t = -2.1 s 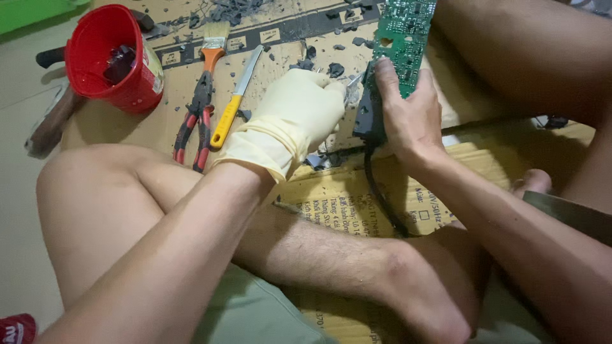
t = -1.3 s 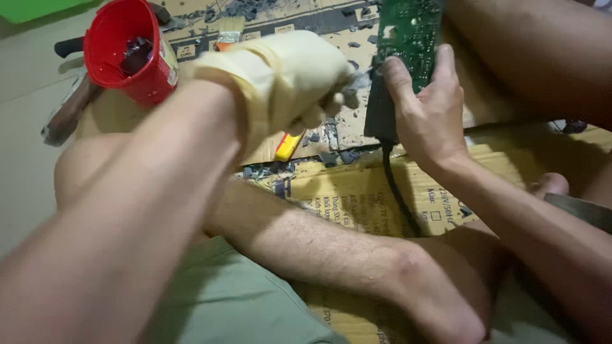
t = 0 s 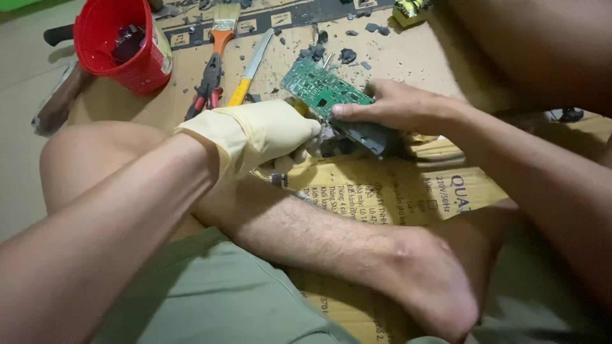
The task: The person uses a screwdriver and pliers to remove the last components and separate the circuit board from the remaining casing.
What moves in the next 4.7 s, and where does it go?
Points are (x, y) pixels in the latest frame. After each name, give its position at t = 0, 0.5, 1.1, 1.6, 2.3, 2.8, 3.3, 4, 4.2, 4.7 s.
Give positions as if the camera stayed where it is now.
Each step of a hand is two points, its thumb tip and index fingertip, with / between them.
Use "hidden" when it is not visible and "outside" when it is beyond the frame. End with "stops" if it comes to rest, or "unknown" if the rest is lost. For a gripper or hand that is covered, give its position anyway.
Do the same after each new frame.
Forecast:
green circuit board with black casing and cord: (337, 103) (337, 107) (339, 113) (330, 109) (304, 91) stops
small orange-handled pliers: (320, 132) (321, 140) (321, 129) (286, 134) (285, 152) (266, 155) (306, 124) (307, 122) (314, 123) (312, 118)
left hand: (316, 126)/(305, 153) (317, 138)/(313, 155) (310, 117)/(303, 149) (305, 121)/(297, 130) (276, 99)/(311, 144) (295, 132)/(300, 148) (291, 125)/(314, 151) (294, 129)/(297, 141) (303, 127)/(305, 140) (318, 136)/(306, 157)
right hand: (331, 113)/(356, 119) (325, 105)/(347, 127) (326, 103)/(344, 117) (330, 105)/(353, 118) (291, 114)/(289, 124) (278, 126)/(273, 138) (331, 76)/(317, 100) (324, 91)/(301, 115) (329, 97)/(309, 120) (313, 103)/(267, 138)

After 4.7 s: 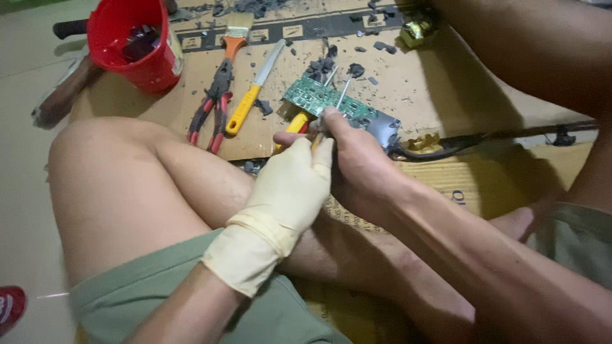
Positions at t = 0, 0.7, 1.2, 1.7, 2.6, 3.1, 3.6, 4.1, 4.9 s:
green circuit board with black casing and cord: (340, 107) (335, 109) (347, 115) (350, 120) (356, 122) (333, 112) (349, 117) (341, 102) (331, 113)
small orange-handled pliers: (323, 129) (317, 132) (334, 132) hidden hidden (332, 134) (331, 134) (330, 133) (324, 75)
left hand: (328, 146)/(313, 167) (310, 130)/(311, 136) (321, 117)/(307, 128) (326, 116)/(315, 120) (342, 114)/(331, 122) (328, 138)/(322, 148) (345, 122)/(337, 127) (324, 147)/(321, 151) (325, 78)/(300, 85)
right hand: (328, 115)/(279, 145) (350, 161)/(364, 109) (346, 158)/(364, 111) (338, 154)/(364, 120) (342, 161)/(365, 116) (342, 157)/(363, 118) (343, 154)/(363, 115) (348, 133)/(361, 118) (361, 105)/(360, 104)

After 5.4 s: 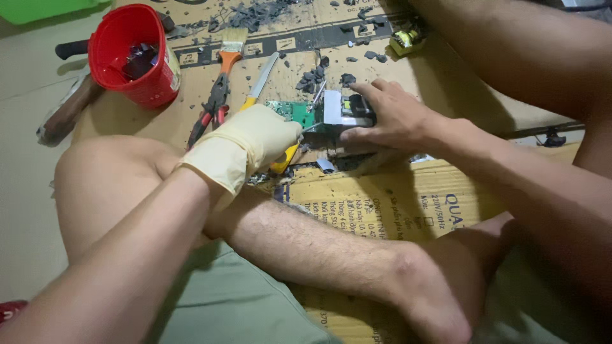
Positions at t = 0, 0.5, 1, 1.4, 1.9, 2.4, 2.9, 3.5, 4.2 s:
green circuit board with black casing and cord: (323, 115) (324, 105) (326, 98) (328, 98) (328, 101) (350, 112) (339, 110) (334, 121) (339, 107)
small orange-handled pliers: (302, 133) (304, 148) (306, 146) (306, 144) (327, 128) (324, 121) (321, 115) (295, 106) (313, 97)
left hand: (289, 132)/(280, 157) (297, 146)/(299, 158) (301, 145)/(295, 161) (297, 143)/(295, 167) (322, 125)/(327, 151) (325, 115)/(315, 120) (321, 120)/(316, 128) (295, 111)/(303, 105) (311, 98)/(313, 114)
right hand: (343, 142)/(350, 96) (344, 94)/(346, 101) (357, 75)/(359, 89) (365, 119)/(362, 84) (359, 127)/(377, 122) (365, 137)/(364, 119) (359, 134)/(365, 119) (355, 138)/(364, 118) (352, 128)/(365, 119)

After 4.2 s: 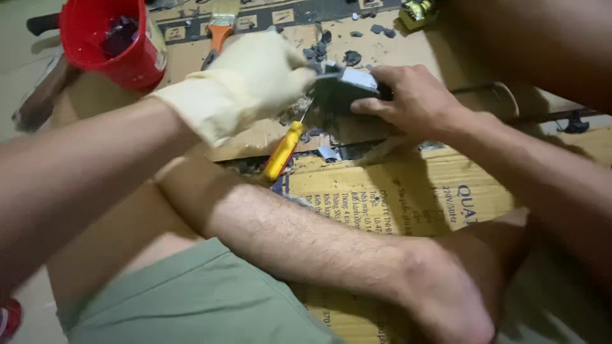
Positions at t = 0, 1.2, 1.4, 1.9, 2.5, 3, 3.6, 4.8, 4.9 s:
green circuit board with black casing and cord: (342, 88) (317, 68) (316, 69) (328, 111) (342, 129) (339, 112) (344, 104) stops
small orange-handled pliers: (314, 76) (286, 99) (284, 100) (253, 102) (273, 130) (275, 124) (286, 108) (297, 109) (297, 107)
left hand: (311, 78)/(314, 96) (275, 105)/(276, 136) (276, 102)/(269, 129) (256, 105)/(249, 126) (264, 140)/(268, 140) (276, 133)/(267, 136) (281, 109)/(272, 124) (300, 116)/(282, 118) (300, 111)/(283, 117)
right hand: (356, 111)/(371, 102) (355, 90)/(343, 21) (337, 93)/(298, 42) (338, 118)/(348, 99) (349, 145)/(372, 119) (334, 115)/(358, 92) (329, 127)/(351, 96) stops

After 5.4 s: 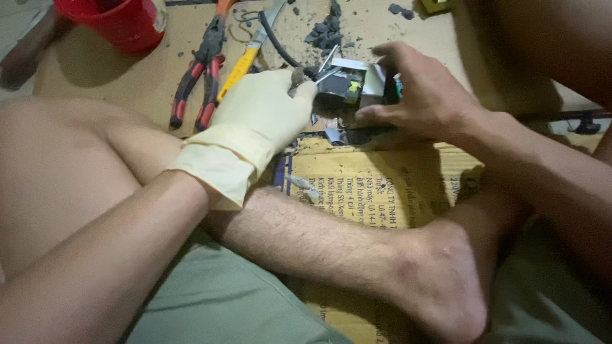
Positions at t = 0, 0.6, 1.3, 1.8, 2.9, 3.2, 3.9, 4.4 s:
green circuit board with black casing and cord: (363, 86) (369, 82) (368, 82) (367, 79) (389, 92) (394, 100) (394, 94) (390, 66)
small orange-handled pliers: (312, 82) (341, 82) (350, 81) (349, 82) (369, 83) (365, 82) (302, 57) (356, 72)
left hand: (312, 85)/(297, 104) (336, 92)/(325, 102) (333, 105)/(334, 103) (351, 90)/(333, 103) (366, 91)/(351, 101) (365, 93)/(345, 100) (295, 56)/(278, 98) (358, 83)/(345, 94)
right hand: (361, 126)/(378, 56) (360, 108)/(380, 79) (359, 107)/(376, 80) (355, 112)/(376, 78) (364, 112)/(379, 101) (358, 104)/(377, 112) (391, 63)/(365, 100) (378, 97)/(379, 101)

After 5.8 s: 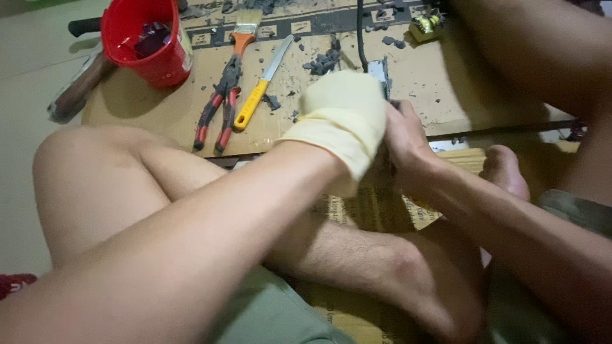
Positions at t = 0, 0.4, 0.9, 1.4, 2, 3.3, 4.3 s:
green circuit board with black casing and cord: (382, 86) (396, 105) (369, 126) (371, 140) (373, 151) (367, 120) (372, 115)
small orange-handled pliers: hidden (338, 101) (325, 126) (341, 136) hidden (353, 150) (357, 149)
left hand: (379, 106)/(369, 115) (340, 115)/(334, 140) (326, 134)/(318, 140) (355, 147)/(333, 168) (344, 159)/(347, 163) (324, 210)/(341, 183) (346, 166)/(350, 171)
right hand: (366, 105)/(375, 113) (403, 104)/(391, 112) (350, 130)/(390, 141) (372, 107)/(362, 105) (342, 128)/(350, 107) (364, 102)/(373, 111) (372, 114)/(406, 124)

